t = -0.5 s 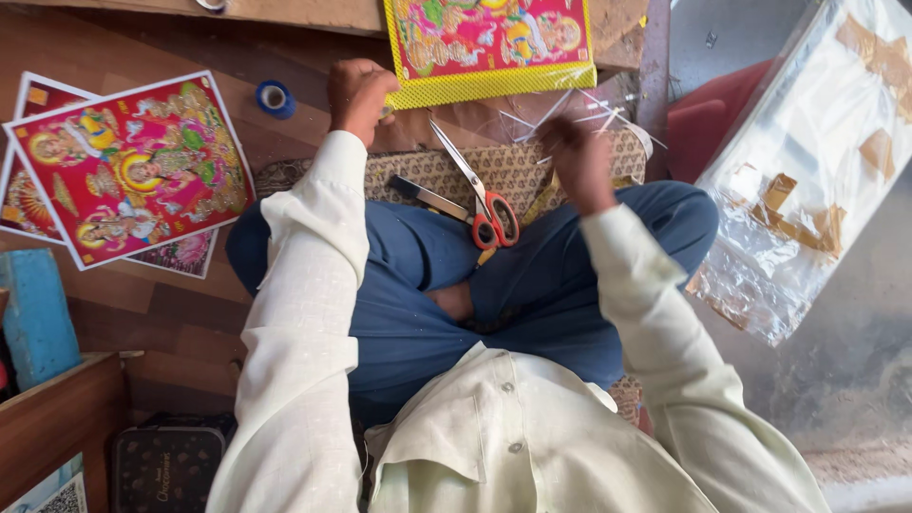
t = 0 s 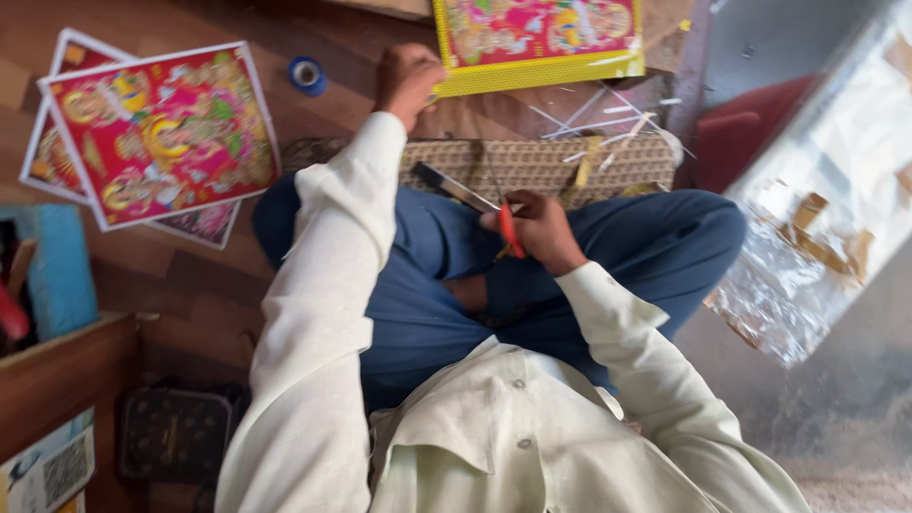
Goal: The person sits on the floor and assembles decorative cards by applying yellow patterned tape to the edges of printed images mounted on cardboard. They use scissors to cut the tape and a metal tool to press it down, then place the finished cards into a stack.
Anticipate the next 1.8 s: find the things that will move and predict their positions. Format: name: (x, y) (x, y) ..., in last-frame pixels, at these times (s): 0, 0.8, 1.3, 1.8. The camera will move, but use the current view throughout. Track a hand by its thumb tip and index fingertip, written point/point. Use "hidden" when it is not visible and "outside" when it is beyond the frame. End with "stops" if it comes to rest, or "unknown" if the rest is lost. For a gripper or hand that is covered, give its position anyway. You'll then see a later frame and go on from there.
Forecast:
orange-handled scissors: (497, 212) (464, 148) (461, 153) (506, 185)
left hand: (447, 68)/(443, 68) (443, 69)/(445, 66) (429, 54)/(434, 54) outside
right hand: (488, 218)/(497, 199) (458, 156)/(445, 156) (450, 173)/(451, 159) (523, 178)/(535, 146)

